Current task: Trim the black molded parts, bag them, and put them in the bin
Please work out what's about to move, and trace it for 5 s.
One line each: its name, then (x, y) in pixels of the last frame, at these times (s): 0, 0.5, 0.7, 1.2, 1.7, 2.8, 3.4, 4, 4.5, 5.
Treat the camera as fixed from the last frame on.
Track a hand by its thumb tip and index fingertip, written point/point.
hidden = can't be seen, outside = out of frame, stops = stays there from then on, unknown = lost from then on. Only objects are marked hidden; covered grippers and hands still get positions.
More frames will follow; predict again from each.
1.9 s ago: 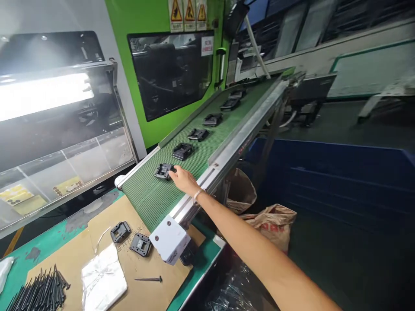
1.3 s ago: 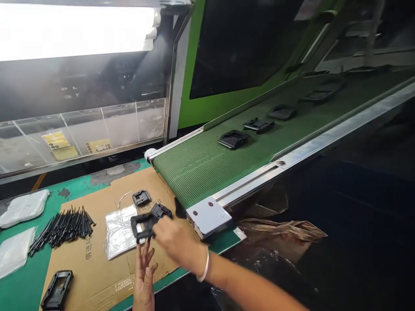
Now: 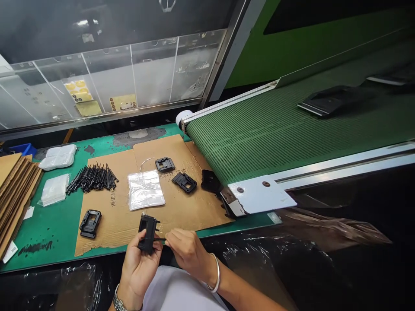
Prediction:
black molded plastic part: (147, 233) (148, 241) (147, 244) (149, 259) (147, 267) outside outside (161, 251) (154, 273) (147, 267)
thin black trimming tool: (163, 240) (169, 229) (170, 240) (167, 261) (168, 302) (174, 284) outside (170, 284) (165, 256) (168, 268)
left hand: (146, 232)/(146, 230) (148, 242)/(148, 239) (146, 245)/(146, 243) (148, 251)/(144, 250) (151, 260)/(149, 252) (150, 305)/(163, 279) (138, 296)/(147, 271) (148, 243)/(154, 233) (150, 254)/(149, 242) (141, 251)/(141, 239)
right hand: (167, 239)/(171, 252) (176, 232)/(171, 235) (177, 241)/(176, 251) (172, 259)/(176, 269) (177, 285)/(184, 295) (179, 283)/(185, 296) outside (163, 277)/(173, 283) (167, 256)/(173, 264) (174, 276)/(180, 285)

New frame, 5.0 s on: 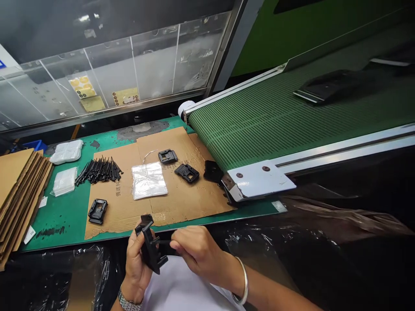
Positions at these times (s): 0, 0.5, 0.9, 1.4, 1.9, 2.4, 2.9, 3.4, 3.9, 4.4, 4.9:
black molded plastic part: (150, 244) (145, 259) (137, 239) (143, 228) (165, 202) (162, 205) stops
thin black trimming tool: (167, 242) (165, 214) (187, 199) (191, 201) stops
clear plastic bag: hidden hidden hidden hidden hidden (149, 180) (148, 177) (149, 176) (146, 175) (147, 190) (161, 208)
left hand: (144, 229)/(144, 220) (149, 237)/(156, 223) (149, 232)/(154, 225) (154, 225)/(154, 231) (140, 217)/(143, 216) (136, 196)/(137, 193) (141, 190)/(142, 184) (145, 188)/(146, 180) (145, 186)/(147, 179) (144, 187)/(145, 185) (153, 194)/(154, 194)
right hand: (172, 245)/(178, 256) (169, 214)/(175, 224) (189, 201)/(189, 202) (147, 209)/(145, 216) (162, 212)/(162, 216) (140, 194)/(141, 191) (145, 184)/(144, 187) (144, 183)/(147, 184) (143, 163)/(145, 173) (143, 179)/(149, 188) (163, 203)/(173, 212)

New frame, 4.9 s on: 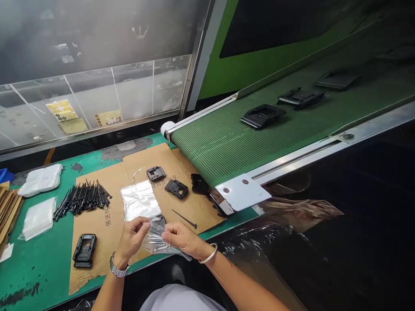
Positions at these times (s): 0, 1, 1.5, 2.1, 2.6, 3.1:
black molded plastic part: (158, 229) (158, 229) (159, 231) (154, 249) (147, 246) (154, 266)
clear plastic bag: (159, 238) (143, 245) (133, 241) (140, 241) (141, 244) (162, 268)
left hand: (148, 223)/(149, 222) (142, 248)/(133, 241) (123, 248)/(124, 241) (139, 253)/(138, 248) (158, 253)/(160, 251) (208, 308)/outside
right hand: (162, 234)/(172, 241) (147, 244)/(149, 248) (163, 233)/(166, 239) (156, 245)/(155, 252) (158, 249)/(154, 241) (161, 260)/(155, 244)

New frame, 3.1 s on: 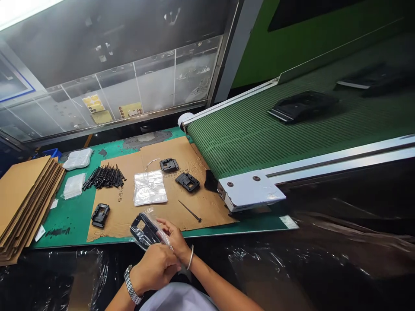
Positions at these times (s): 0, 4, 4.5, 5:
black molded plastic part: (303, 106) (303, 106) (295, 106) (190, 178)
right hand: (156, 232)/(154, 220) (202, 214)/(199, 219) (294, 117)/(296, 110) (204, 184)/(199, 183)

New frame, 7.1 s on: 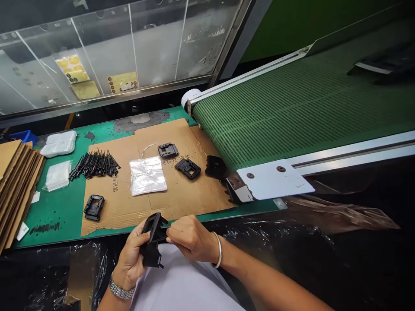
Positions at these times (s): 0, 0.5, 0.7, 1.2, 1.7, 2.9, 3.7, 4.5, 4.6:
black molded plastic part: (152, 240) (152, 239) (156, 250) (161, 270) (151, 261) (132, 230) (135, 240) (138, 218) (143, 215)
thin black trimming tool: (165, 238) (165, 247) (169, 227) (169, 240) (174, 274) (146, 239) (150, 204) (184, 201) (184, 201)
left hand: (156, 233)/(157, 218) (153, 229)/(152, 213) (158, 238)/(154, 215) (153, 254)/(151, 235) (147, 244)/(149, 231) (131, 216)/(132, 212) (131, 220)/(134, 201) (143, 216)/(143, 211) (144, 215)/(144, 209)
right hand: (168, 236)/(177, 246) (170, 246)/(177, 258) (172, 228)/(179, 241) (176, 240)/(185, 252) (185, 269)/(195, 278) (146, 237)/(158, 243) (152, 202)/(158, 214) (141, 246)/(138, 217) (143, 220)/(141, 211)

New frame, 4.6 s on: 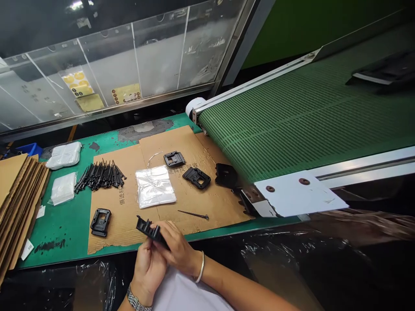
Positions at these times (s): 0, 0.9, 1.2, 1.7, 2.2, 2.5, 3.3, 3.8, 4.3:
black molded plastic part: (153, 234) (167, 219) stops
clear plastic bag: hidden (156, 185) (156, 185) (155, 184) (155, 184) (168, 202) (200, 254) (194, 264) (167, 233)
left hand: (154, 233)/(154, 226) (143, 204)/(142, 199) (140, 201)/(141, 196) (147, 198)/(151, 189) (153, 191)/(157, 190) (144, 184)/(146, 176) (172, 229)/(169, 225) (177, 257)/(175, 260) (153, 236)/(159, 226)
right hand: (154, 243)/(151, 231) (148, 196)/(149, 196) (147, 196)/(148, 196) (152, 182)/(152, 186) (154, 164)/(156, 171) (157, 176)/(160, 185) (208, 262)/(214, 267) (207, 257)/(221, 265) (166, 241)/(165, 241)

